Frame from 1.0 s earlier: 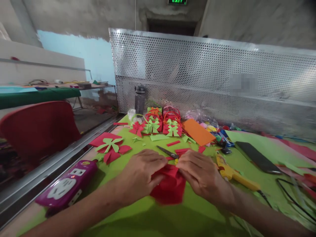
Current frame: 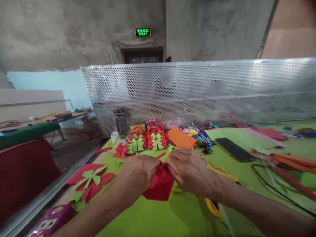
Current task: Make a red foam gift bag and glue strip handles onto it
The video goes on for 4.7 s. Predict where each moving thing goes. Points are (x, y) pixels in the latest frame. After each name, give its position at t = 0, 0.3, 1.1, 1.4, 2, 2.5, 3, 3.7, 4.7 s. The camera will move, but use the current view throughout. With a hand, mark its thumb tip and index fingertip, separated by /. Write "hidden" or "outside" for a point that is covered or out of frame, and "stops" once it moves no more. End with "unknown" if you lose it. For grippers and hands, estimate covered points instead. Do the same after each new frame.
red foam bag: (160, 183) (159, 185) (160, 188) (158, 185) (159, 190) (158, 189) (154, 171) (154, 166) (161, 156)
right hand: (169, 164)/(170, 171) (167, 166)/(168, 173) (168, 171)/(168, 176) (171, 172)/(168, 175) (168, 172)/(166, 178) (166, 170)/(168, 178) (166, 158)/(161, 154) (162, 158)/(160, 149) (155, 178)/(151, 156)

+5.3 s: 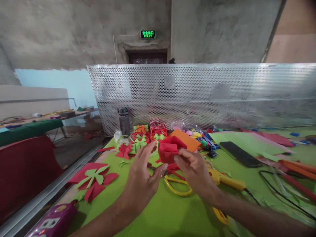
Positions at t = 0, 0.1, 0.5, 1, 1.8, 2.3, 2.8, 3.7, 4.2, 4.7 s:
red foam bag: (170, 150) (170, 152) (171, 156) (171, 160) (168, 164) (169, 168) (169, 166) (169, 163) (168, 165) (166, 169)
left hand: (166, 163)/(159, 143) (168, 164)/(160, 144) (171, 165)/(172, 154) (159, 159)/(166, 158) (156, 161)/(175, 162) (158, 159)/(174, 159) (162, 168)/(170, 157) (159, 166)/(169, 161) (162, 165)/(169, 163) (162, 160)/(166, 156)
right hand: (173, 156)/(172, 165) (173, 158)/(171, 166) (169, 166)/(160, 158) (165, 170)/(156, 165) (163, 181)/(155, 179) unknown

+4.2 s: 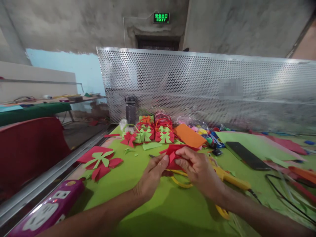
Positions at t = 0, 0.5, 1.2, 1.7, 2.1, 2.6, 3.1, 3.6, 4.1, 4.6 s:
red foam bag: (174, 157) (171, 160) (174, 156) (173, 149) (174, 145) (173, 146) (169, 146) (170, 145) (167, 147) (164, 149)
left hand: (168, 156)/(175, 155) (169, 151)/(172, 148) (175, 164)/(177, 157) (165, 153)/(168, 158) (160, 147)/(158, 150) (161, 150)/(161, 153) (159, 155)/(163, 160) (156, 154)/(163, 155) (160, 160)/(169, 157) (175, 166)/(176, 171)
right hand: (176, 159)/(174, 163) (176, 160)/(168, 164) (176, 160)/(175, 168) (180, 156)/(177, 154) (198, 142)/(195, 143) (189, 151)/(191, 160) (193, 160)/(185, 163) (193, 159)/(186, 160) (191, 162)/(183, 161) (180, 166)/(179, 167)

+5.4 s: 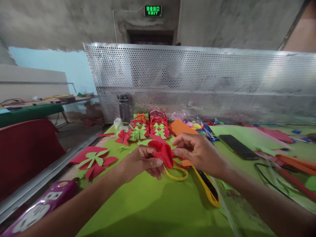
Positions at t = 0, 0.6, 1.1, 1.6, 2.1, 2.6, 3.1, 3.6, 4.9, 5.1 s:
red foam bag: (162, 153) (159, 149) (157, 149) (159, 147) (159, 149) (160, 149) (160, 150) (162, 152) (164, 160) (164, 160)
left hand: (165, 162)/(163, 167) (162, 160)/(162, 166) (160, 163)/(163, 171) (158, 159)/(164, 157) (159, 156)/(163, 158) (160, 158)/(162, 151) (148, 136)/(151, 137) (152, 140)/(157, 144) (159, 146)/(159, 148) (159, 148)/(158, 151)
right hand: (173, 150)/(173, 149) (167, 155)/(166, 136) (167, 150)/(163, 146) (174, 145)/(167, 144) (170, 146)/(166, 144) (172, 151)/(168, 152) (174, 149)/(166, 149) (176, 145)/(166, 140) (172, 150)/(163, 143) (174, 150)/(163, 145)

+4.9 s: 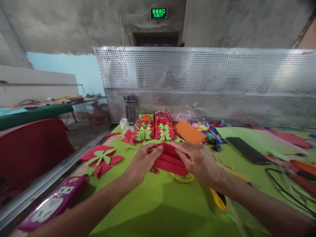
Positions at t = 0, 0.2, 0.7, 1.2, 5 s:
right hand: (178, 150)/(169, 144) (180, 151)/(169, 145) (171, 153)/(167, 151) (173, 155)/(168, 142) (235, 158)/(235, 149)

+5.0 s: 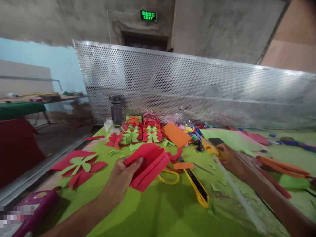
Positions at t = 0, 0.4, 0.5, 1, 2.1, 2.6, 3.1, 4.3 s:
red foam bag: hidden (149, 170) (153, 175) (155, 190) (147, 175) (145, 175) (146, 178) (149, 176)
yellow hot glue gun: (211, 149) (192, 133) (178, 136) (168, 150) (194, 175) (194, 183) hidden (191, 188)
right hand: (216, 158)/(216, 150) (183, 146)/(184, 141) (169, 151)/(171, 145) (164, 166)/(165, 165) (181, 186)/(188, 187) (184, 191)/(187, 187) unknown

